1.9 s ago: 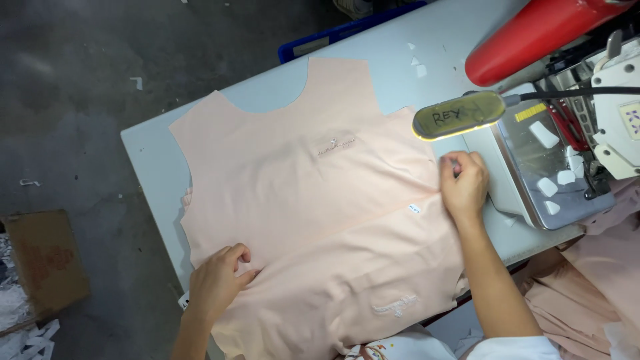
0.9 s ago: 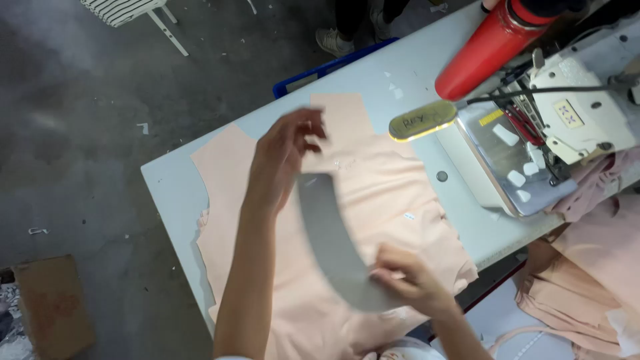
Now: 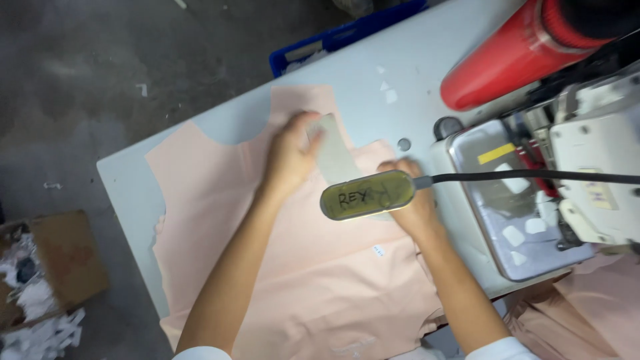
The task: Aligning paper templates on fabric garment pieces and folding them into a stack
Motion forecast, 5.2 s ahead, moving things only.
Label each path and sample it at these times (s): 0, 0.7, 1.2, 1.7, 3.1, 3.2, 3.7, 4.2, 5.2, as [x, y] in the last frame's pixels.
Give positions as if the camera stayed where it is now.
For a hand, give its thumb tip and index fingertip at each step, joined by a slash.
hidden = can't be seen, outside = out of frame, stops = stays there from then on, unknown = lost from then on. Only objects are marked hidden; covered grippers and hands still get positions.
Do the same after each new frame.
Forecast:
curved paper template: [338, 160] [342, 166] [335, 150] [328, 145] [362, 137] [363, 137] [365, 138] [366, 135] [356, 136]
white tailor's chalk: hidden hidden hidden hidden [374, 197] [384, 185] [403, 187] [324, 95] [356, 122]
left hand: [320, 129]/[312, 108] [350, 149]/[329, 104] [351, 152]/[334, 92] [352, 150]/[335, 93] [362, 177]/[331, 96] [362, 177]/[331, 96] [362, 177]/[332, 96] [340, 133]/[335, 105] [328, 141]/[332, 106]
right hand: [382, 183]/[386, 179] [380, 188]/[394, 170] [387, 185]/[393, 167] [385, 186]/[391, 170] [377, 195]/[377, 191] [384, 186]/[382, 187] [406, 191]/[401, 188] [330, 98]/[327, 92] [319, 76]/[316, 73]

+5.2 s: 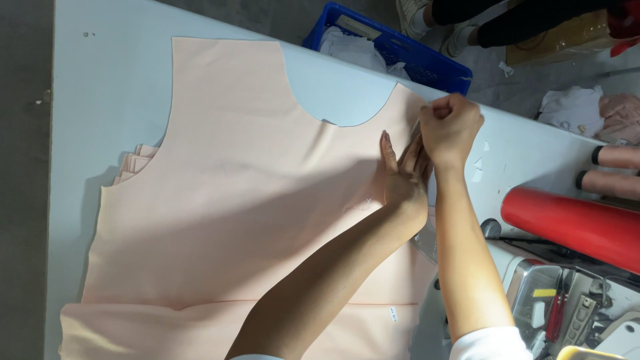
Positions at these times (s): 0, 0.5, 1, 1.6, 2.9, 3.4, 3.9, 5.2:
curved paper template: [428, 195] [424, 159] [421, 170] [412, 189] [180, 127] [178, 146] [186, 139] [194, 142]
white tailor's chalk: [442, 185] [445, 206] [451, 218] [460, 234] hidden hidden hidden hidden
left hand: [410, 189]/[433, 154] [411, 179]/[433, 145] [408, 155]/[421, 148] [396, 173]/[423, 136] [187, 268]/[163, 218] [186, 271]/[159, 220] [192, 251]/[157, 205] [200, 248]/[162, 201]
right hand: [431, 110]/[429, 105] [446, 206]/[450, 209] [401, 190]/[400, 188] [466, 234]/[466, 229] [237, 140]/[240, 148] [206, 143]/[225, 134] [197, 147]/[204, 112] [219, 77]/[232, 70]

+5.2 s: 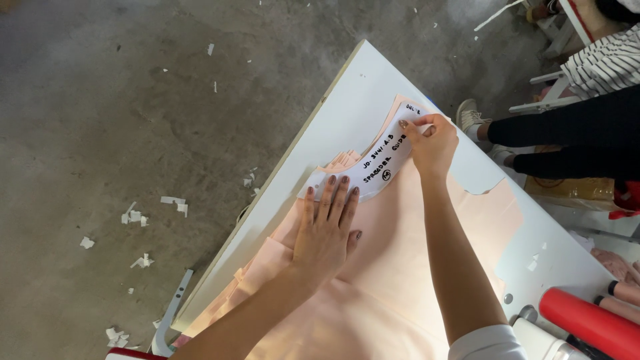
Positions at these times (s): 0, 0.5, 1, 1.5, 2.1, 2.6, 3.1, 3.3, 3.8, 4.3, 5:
curved paper template: [380, 160] [379, 156] [383, 157] [382, 166] [385, 163] [386, 164] [389, 163] [388, 165] [395, 159] [393, 158] [387, 156]
white tailor's chalk: hidden hidden hidden hidden [427, 129] [428, 133] [427, 109] [444, 102] [427, 139] [408, 179] [380, 196]
left hand: [357, 233]/[355, 189] [371, 236]/[356, 187] [372, 235]/[360, 187] [371, 178]/[418, 112] [369, 151]/[410, 128] [370, 148]/[410, 129] [372, 161]/[411, 128] [370, 162]/[415, 131] [358, 149]/[413, 132] [359, 150]/[413, 132] [354, 181]/[389, 162]
right hand: [407, 126]/[417, 126] [404, 132]/[422, 123] [407, 131]/[425, 113] [407, 137]/[420, 117] [426, 134]/[436, 115] [431, 137]/[431, 130] [436, 115]/[430, 118] [447, 102]/[446, 99] [422, 168]/[402, 168] [409, 185]/[406, 180] [388, 196]/[381, 192]

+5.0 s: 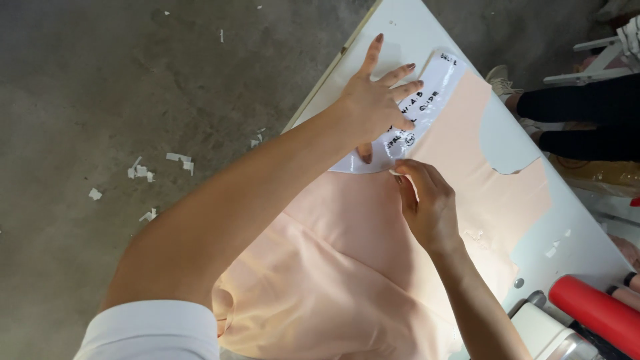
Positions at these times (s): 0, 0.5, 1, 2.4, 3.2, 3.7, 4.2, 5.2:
curved paper template: [405, 125] [414, 121] [351, 86] [532, 344] [503, 348] stops
stack of peach fabric shirt panels: [385, 240] [385, 240] [385, 240] [399, 250] [389, 232] [378, 227] [359, 224] [395, 297]
left hand: [366, 153]/[408, 133] [371, 136]/[413, 127] [348, 140]/[376, 64] [314, 297]/[284, 246] [236, 307]/[222, 295] [232, 314]/[209, 330] [197, 334]/[211, 305] [256, 272]/[264, 248]
right hand: [404, 173]/[396, 168] [364, 169]/[353, 168] [455, 237]/[457, 232] outside outside outside outside outside

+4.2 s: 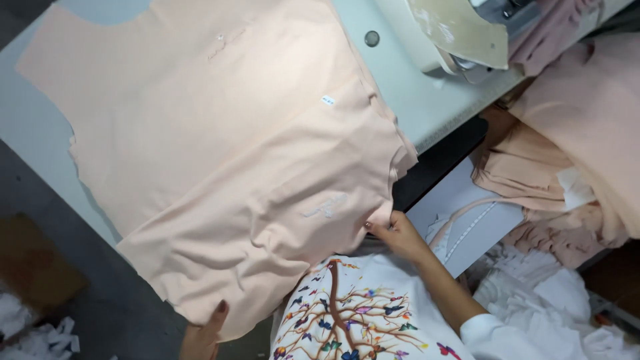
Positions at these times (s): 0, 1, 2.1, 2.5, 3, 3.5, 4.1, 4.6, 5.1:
stack of peach fabric shirt panels: [230, 150] [236, 155] [253, 126] [252, 131] [219, 132] [264, 161] [253, 143] [230, 148] [225, 144]
left hand: [230, 314]/[222, 295] [123, 281]/[154, 256] [116, 210]/[108, 209] [115, 236]/[113, 228] outside [149, 253]/[129, 279] [251, 299]/[246, 283] [270, 307]/[271, 301] [267, 277]/[254, 263]
right hand: [367, 220]/[364, 216] [385, 174]/[380, 138] [352, 80]/[363, 68] [354, 90]/[360, 87] [378, 14]/outside [360, 105]/[363, 98] [382, 195]/[387, 178] [380, 209]/[379, 195] [371, 225]/[375, 214]

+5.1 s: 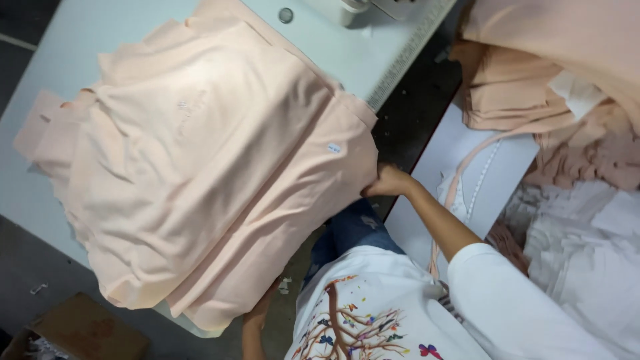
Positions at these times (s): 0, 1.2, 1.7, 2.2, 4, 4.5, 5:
stack of peach fabric shirt panels: [210, 165] [221, 178] [263, 145] [232, 167] hidden hidden [202, 161]
left hand: [277, 278]/[264, 269] [261, 325]/[256, 312] unknown
right hand: [364, 196]/[367, 185] [390, 194]/[382, 176] [303, 265]/[295, 241] [387, 234]/[393, 249] unknown

